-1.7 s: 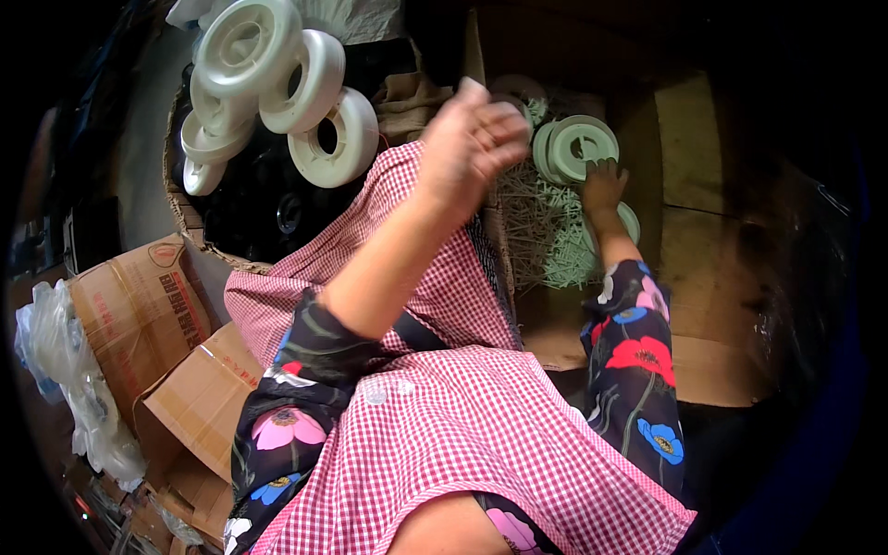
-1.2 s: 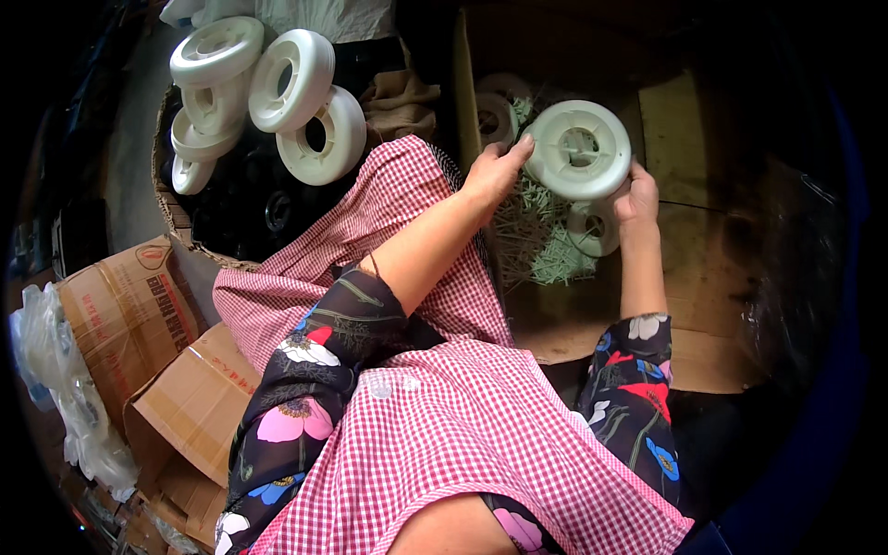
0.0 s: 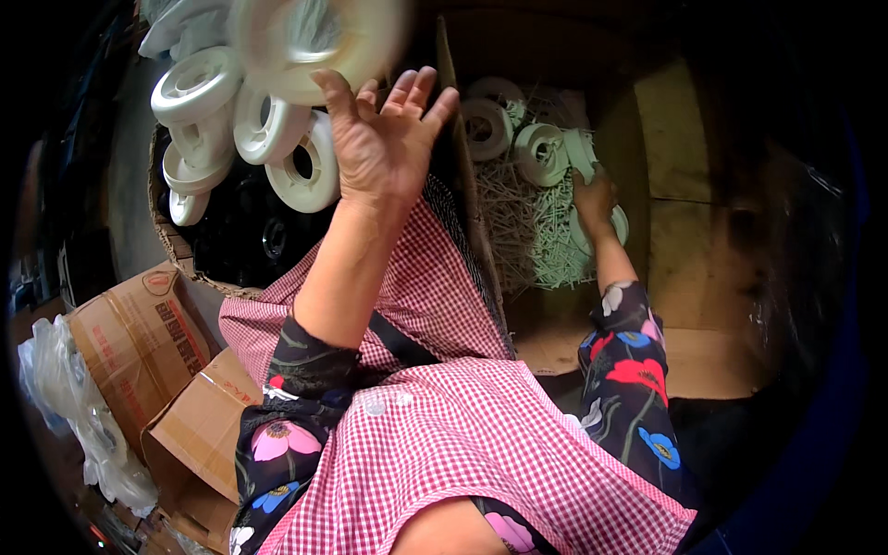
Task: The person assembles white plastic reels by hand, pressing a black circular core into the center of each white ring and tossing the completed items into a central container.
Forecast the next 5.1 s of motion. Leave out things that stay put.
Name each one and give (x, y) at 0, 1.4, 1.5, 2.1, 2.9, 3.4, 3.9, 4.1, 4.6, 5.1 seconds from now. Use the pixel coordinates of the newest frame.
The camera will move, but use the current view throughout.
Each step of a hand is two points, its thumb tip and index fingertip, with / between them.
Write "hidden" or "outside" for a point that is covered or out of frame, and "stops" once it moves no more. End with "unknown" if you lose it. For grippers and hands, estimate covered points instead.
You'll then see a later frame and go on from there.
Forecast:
white plastic reel: (316, 31) (248, 57) stops
white plastic reel: (580, 153) (532, 210) (533, 212) (421, 102) (302, 235) (277, 244) stops
white plastic reel: (541, 154) (541, 154) (541, 154) (541, 154) (537, 150) (563, 176) (506, 198) (517, 191) (371, 91) hidden
white plastic reel: (481, 129) (481, 129) (481, 129) (481, 129) (481, 129) (481, 129) hidden hidden hidden (497, 116)
left hand: (345, 73)/(405, 71) (528, 143)/(516, 163) (531, 142)/(518, 164) (344, 95)/(361, 91) (299, 190)/(266, 157) (535, 159)/(496, 159) (538, 181)/(509, 158) (545, 182)/(515, 154) (295, 112)/(315, 99) (216, 202)/(204, 214)
right hand: (576, 171)/(598, 162) (516, 261)/(526, 225) (517, 261)/(525, 229) (539, 161)/(553, 154) (527, 168)/(536, 167) (605, 178)/(593, 168) (512, 237)/(532, 187) (511, 234)/(526, 190) (534, 139)/(538, 138) (500, 138)/(514, 139)

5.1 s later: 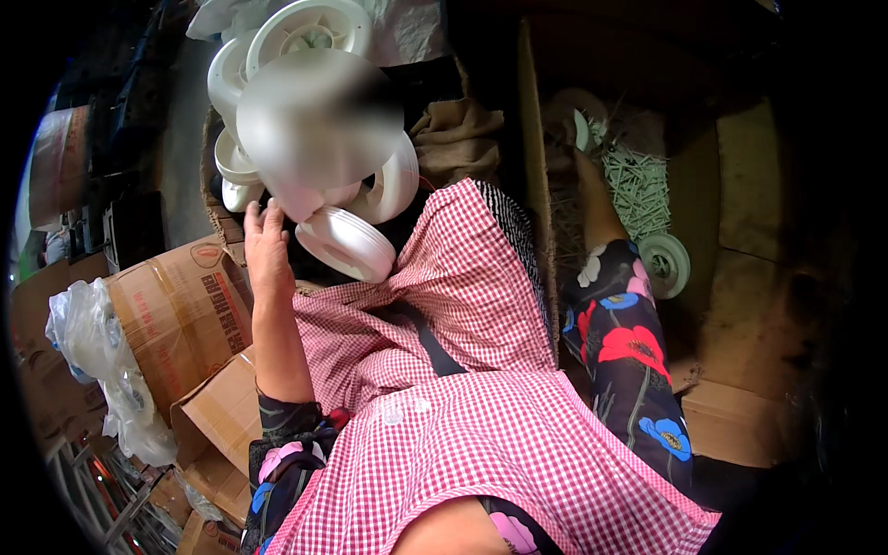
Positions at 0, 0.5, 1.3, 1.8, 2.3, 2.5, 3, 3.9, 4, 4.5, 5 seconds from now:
white plastic reel: (572, 129) (613, 184) (599, 231) (585, 174) (328, 122) (329, 124) (312, 163) stops
white plastic reel: hidden hidden hidden hidden (576, 117) (582, 121) (600, 131) (598, 213) (603, 214) (574, 179) (644, 256)
left hand: (272, 196)/(259, 201) (602, 184)/(541, 122) (594, 145)/(590, 158) (581, 140)/(537, 120) (310, 104)/(269, 62) (309, 105)/(262, 71) (521, 136)/(464, 58) (630, 213)/(619, 208) (622, 192)/(623, 201) (622, 166)/(607, 154) (305, 210)/(295, 195)
right hand: (573, 153)/(587, 156) (659, 204)/(642, 182) (576, 274)/(591, 227) (590, 255)/(629, 179) (576, 114)/(586, 108) (587, 121)/(595, 113) (652, 189)/(644, 171) (656, 231)/(633, 190) (645, 217)/(632, 191) (610, 159)/(590, 160) (643, 208)/(665, 185)

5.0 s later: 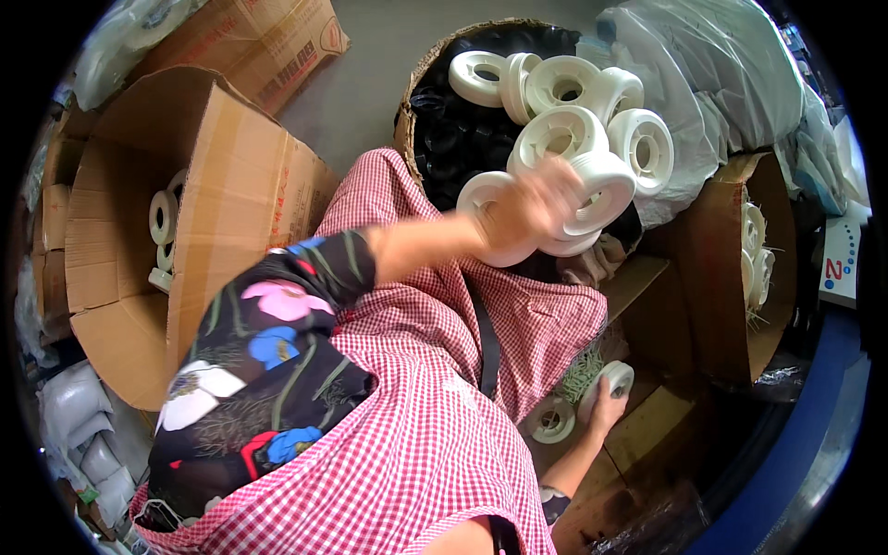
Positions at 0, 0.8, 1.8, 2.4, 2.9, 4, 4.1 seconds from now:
white plastic reel: (597, 193) (597, 193) (597, 193) (582, 190) (599, 227) (476, 267) (483, 268)
white plastic reel: (606, 393) (526, 277) (503, 290) (163, 142) hidden hidden hidden
black circular core: hidden (507, 259) (484, 274) (141, 112) hidden hidden hidden
left hand: (573, 206)/(579, 194) (496, 297)/(499, 271) (494, 291)/(509, 256) (149, 127)/(164, 93) (438, 155)/(438, 153) (489, 219)/(500, 256) (486, 218)/(501, 257)
right hand: (609, 373)/(622, 374) (548, 334)/(547, 280) (467, 363)/(518, 276) (554, 222)/(595, 207) (568, 255)/(598, 229) (476, 329)/(469, 293) (477, 330)/(475, 289)

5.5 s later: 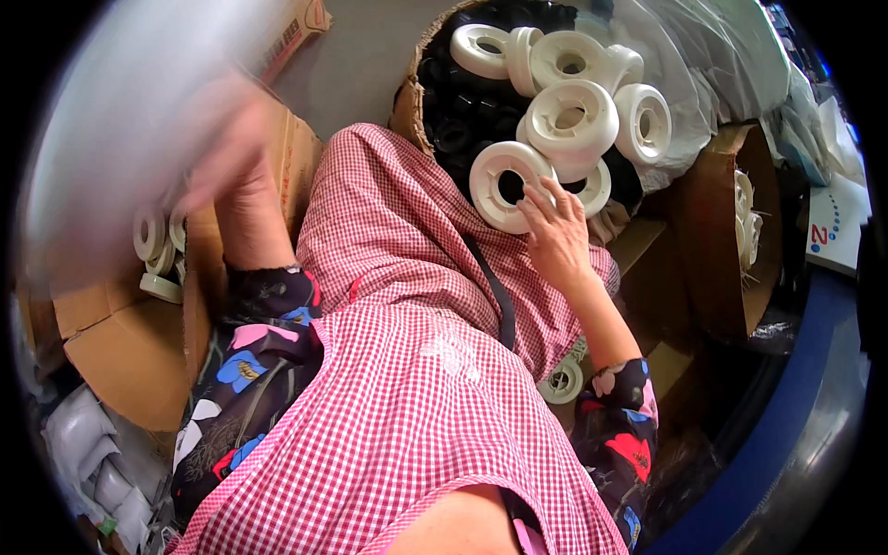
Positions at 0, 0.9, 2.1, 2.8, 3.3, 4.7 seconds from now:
white plastic reel: (512, 186) (529, 203) (68, 184) hidden hidden hidden
white plastic reel: (570, 123) (570, 123) (546, 123) (538, 200) (563, 204) (72, 144)
black circular core: hidden (511, 186) (62, 187) hidden hidden hidden
left hand: (225, 51)/(275, 26) (505, 213)/(511, 191) (458, 95)/(479, 101) (507, 217)/(509, 188) (533, 209)/(523, 165) (250, 57)/(304, 14)
right hand: (536, 227)/(527, 205) (566, 234)/(536, 196) (546, 169)/(552, 132) (543, 218)/(530, 196) (539, 259)/(554, 202) (543, 178)/(562, 152)

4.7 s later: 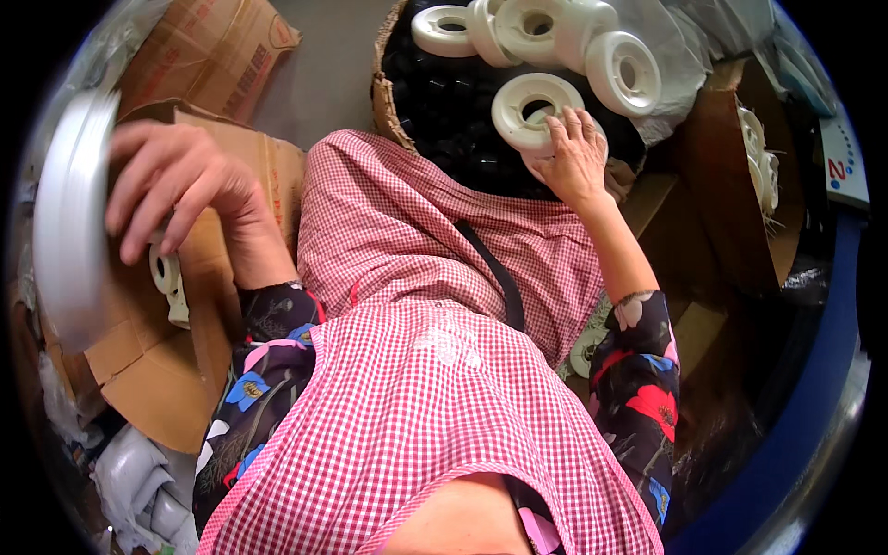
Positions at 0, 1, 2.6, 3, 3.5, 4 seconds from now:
white plastic reel: (537, 112) (517, 201) (213, 331) hidden hidden hidden
white plastic reel with sprue: hidden hidden hidden (671, 308) (849, 183) hidden
left hand: (198, 111)/(230, 62) (479, 213)/(488, 171) (382, 12)/(417, 3) (535, 137)/(558, 144) (496, 163)/(511, 165) (473, 117)/(473, 99)
right hand: (537, 152)/(552, 122) (500, 253)/(514, 191) (536, 320)/(549, 318) (664, 332)/(666, 326) (838, 231)/(843, 218) (703, 261)/(717, 259)

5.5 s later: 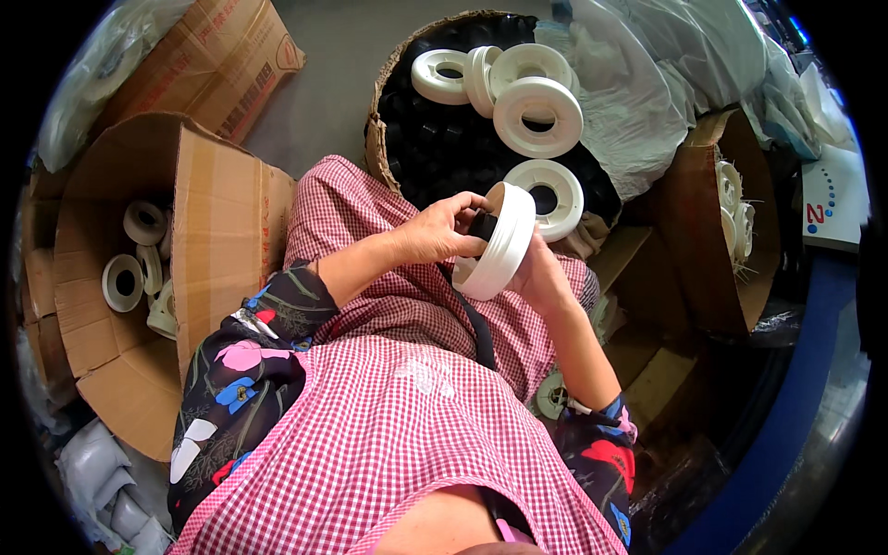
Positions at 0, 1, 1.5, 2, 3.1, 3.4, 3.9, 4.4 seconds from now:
white plastic reel: (537, 117) (529, 119) (503, 195) (489, 212) (482, 255) (474, 266) (83, 200) hidden
left hand: (494, 252)/(492, 209) (447, 149)/(463, 141) (481, 200)/(480, 183) (489, 185)/(509, 190) (486, 227)/(505, 232) (482, 229)/(503, 236) (154, 142)/(143, 195) (477, 157)/(466, 146)
right hand: (520, 227)/(499, 225) (494, 155)/(520, 126) (541, 214)/(520, 194) (488, 282)/(504, 225) (488, 281)/(486, 264) (481, 302)/(476, 288) (510, 228)/(527, 204) (558, 221)/(559, 206)

